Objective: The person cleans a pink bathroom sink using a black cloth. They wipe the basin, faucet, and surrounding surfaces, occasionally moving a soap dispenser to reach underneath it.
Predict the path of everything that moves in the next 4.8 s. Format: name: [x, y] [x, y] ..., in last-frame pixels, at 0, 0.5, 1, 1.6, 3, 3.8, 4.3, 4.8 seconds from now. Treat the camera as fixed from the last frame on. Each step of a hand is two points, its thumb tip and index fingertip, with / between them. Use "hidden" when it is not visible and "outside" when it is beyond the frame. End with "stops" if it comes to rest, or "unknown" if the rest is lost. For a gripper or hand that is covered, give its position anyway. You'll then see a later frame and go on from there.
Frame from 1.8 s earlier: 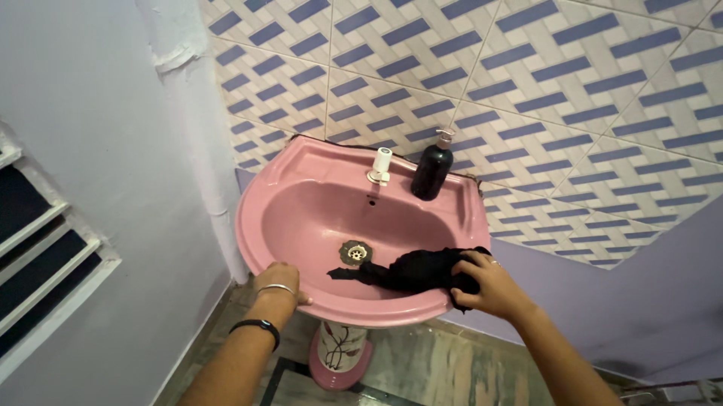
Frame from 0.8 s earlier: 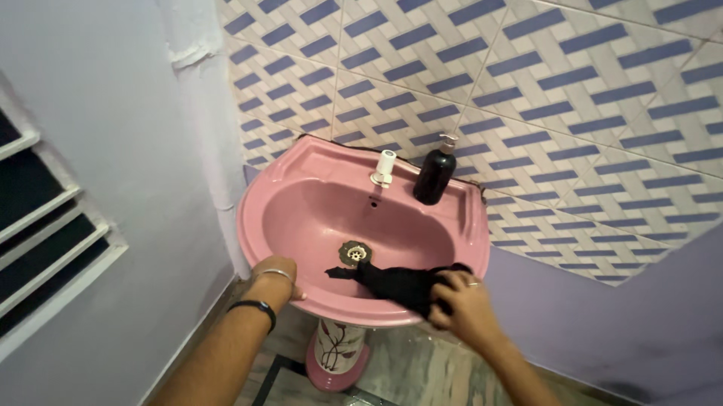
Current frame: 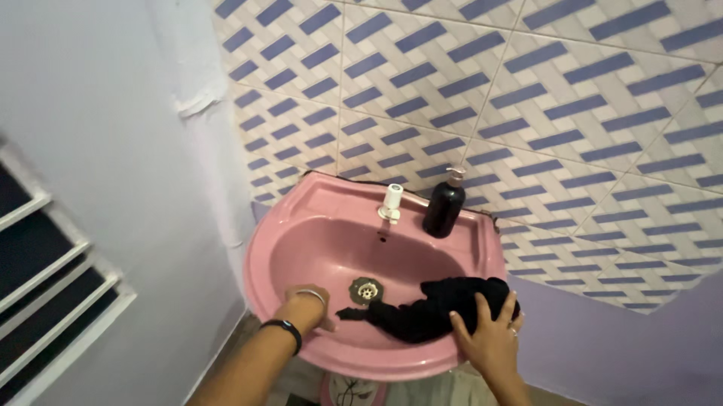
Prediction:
black cloth: [441, 309] [446, 310] [451, 294] [452, 292] [452, 280] [430, 255] [404, 237] [417, 241]
left hand: [333, 332]/[315, 312] [401, 291]/[394, 282] [427, 251]/[427, 243] [428, 243]/[432, 238] [419, 262]/[410, 252] [440, 315]/[415, 277] [377, 221]/[388, 219] [383, 198]/[402, 191]
right hand: [453, 313]/[479, 289] [459, 292]/[488, 276] [479, 249]/[501, 240] [491, 256]/[523, 255] [477, 248]/[497, 225] [450, 213]/[436, 222] [448, 214]/[438, 217] [427, 261]/[444, 192]

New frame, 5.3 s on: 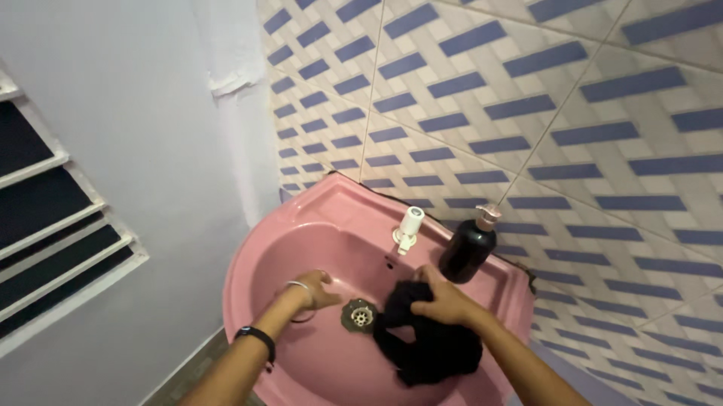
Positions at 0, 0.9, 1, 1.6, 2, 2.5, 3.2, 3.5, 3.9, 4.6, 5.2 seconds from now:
black cloth: [429, 341] [420, 388] [392, 390] [314, 350] [384, 386] [421, 340] [386, 387] [315, 339] [325, 334] [345, 333] [315, 290]
left hand: [340, 302]/[328, 280] [291, 292]/[298, 271] [294, 292]/[300, 272] [283, 280]/[293, 269] [280, 279]/[289, 272] [278, 281]/[287, 273] [285, 274]/[292, 266] [279, 267]/[287, 259] [288, 266]/[292, 256] [291, 259]/[293, 236] [285, 261]/[292, 239]
right hand: [413, 308]/[417, 272] [405, 392]/[392, 350] [383, 397]/[370, 356] [292, 328]/[308, 305] [397, 405]/[378, 360] [421, 344]/[411, 309] [368, 395]/[386, 359] [293, 321]/[302, 312] [308, 320]/[331, 299] [359, 369]/[357, 323] [326, 323]/[300, 306]

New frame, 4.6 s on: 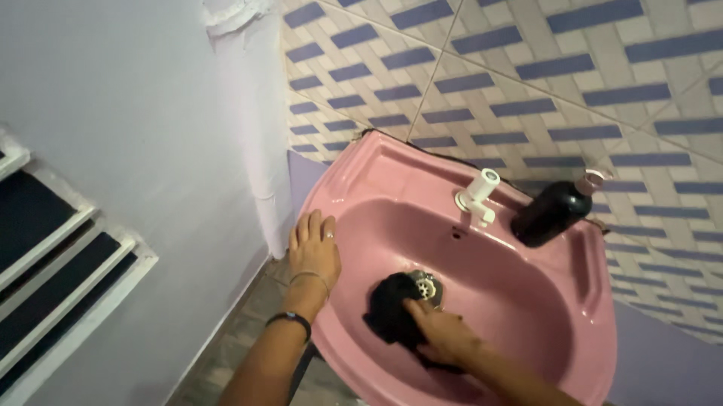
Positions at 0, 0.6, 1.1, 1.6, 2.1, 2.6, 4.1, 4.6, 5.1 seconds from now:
black cloth: [400, 314] [359, 272] [378, 237] [452, 254] [381, 232] [385, 256] [414, 356] [378, 283] [389, 336]
left hand: [334, 245]/[331, 219] [327, 249]/[330, 222] [326, 243]/[329, 223] [335, 244]/[340, 227] [344, 256]/[356, 246] [344, 259]/[355, 253] [343, 279]/[349, 275] [345, 275]/[349, 267] [346, 268]/[343, 246]
right hand: [423, 349]/[410, 301] [377, 305]/[348, 293] [403, 257]/[378, 251] [481, 281]/[449, 266] [399, 248]/[372, 238] [405, 272]/[379, 268] [419, 374]/[383, 341] [389, 285]/[375, 256] [378, 343]/[363, 302]

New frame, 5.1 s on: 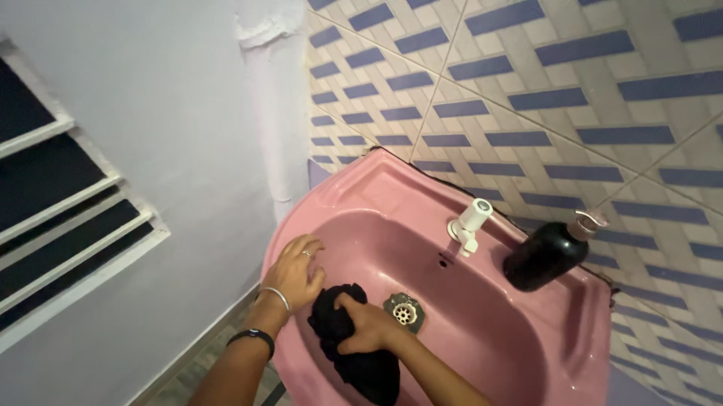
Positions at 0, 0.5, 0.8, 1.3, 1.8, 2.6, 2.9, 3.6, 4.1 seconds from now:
black cloth: [356, 347] [322, 275] [337, 218] [371, 217] [370, 220] [420, 257] [408, 250] [378, 226] [344, 209]
left hand: [320, 269]/[322, 248] [307, 233]/[306, 221] [318, 206]/[317, 193] [346, 184]/[349, 175] [364, 177]/[362, 187] [354, 201]/[359, 188] [360, 185]/[361, 187] [364, 187]/[363, 181] [346, 192]/[355, 194]
right hand: [342, 350]/[338, 308] [316, 285]/[324, 239] [335, 237]/[338, 201] [371, 211]/[390, 185] [365, 201]/[381, 170] [433, 239]/[446, 219] [413, 234]/[430, 207] [371, 223]/[367, 194] [343, 192]/[356, 167]

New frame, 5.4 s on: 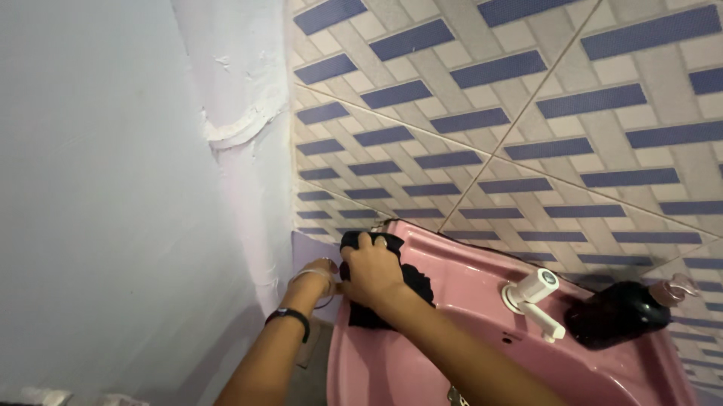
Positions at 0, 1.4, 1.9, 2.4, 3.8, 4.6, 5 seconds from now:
black cloth: [386, 282] [384, 279] [381, 293] [418, 309] [431, 308] [382, 309] [384, 287]
left hand: [341, 290]/[334, 273] [346, 282]/[330, 282] [315, 281]/[322, 272] [379, 268]/[377, 256] [377, 259]/[371, 262] [330, 299]/[340, 287] [318, 310]/[330, 290]
right hand: [341, 288]/[348, 259] [357, 268]/[356, 241] [366, 317]/[360, 285] [413, 294]/[417, 263] [421, 280]/[430, 258] [365, 268]/[374, 242] [363, 249]/[370, 221]

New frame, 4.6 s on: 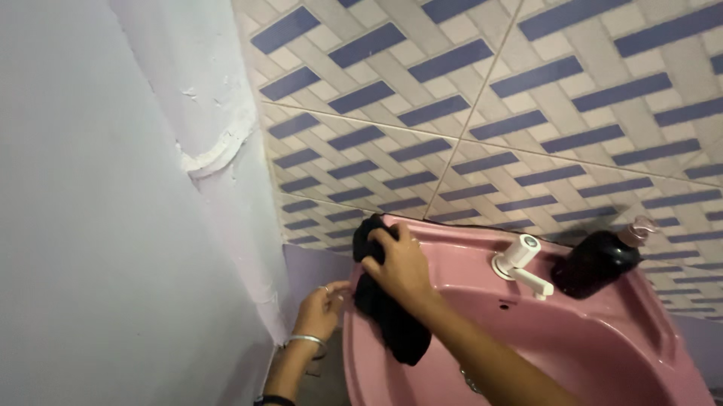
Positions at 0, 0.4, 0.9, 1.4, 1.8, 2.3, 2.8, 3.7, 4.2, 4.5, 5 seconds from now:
black cloth: [389, 298] [387, 278] [379, 282] [369, 389] outside outside outside outside outside outside outside
left hand: [338, 299]/[346, 286] [329, 310]/[337, 290] [315, 323]/[315, 301] [304, 356]/[302, 351] [308, 375]/[308, 365] [316, 380]/[315, 370] outside/[370, 396] outside/[373, 403] outside/[364, 404] outside outside
right hand: [367, 262]/[372, 237] [363, 246]/[365, 220] [348, 301]/[339, 282] outside/[335, 390] outside outside outside outside outside outside outside

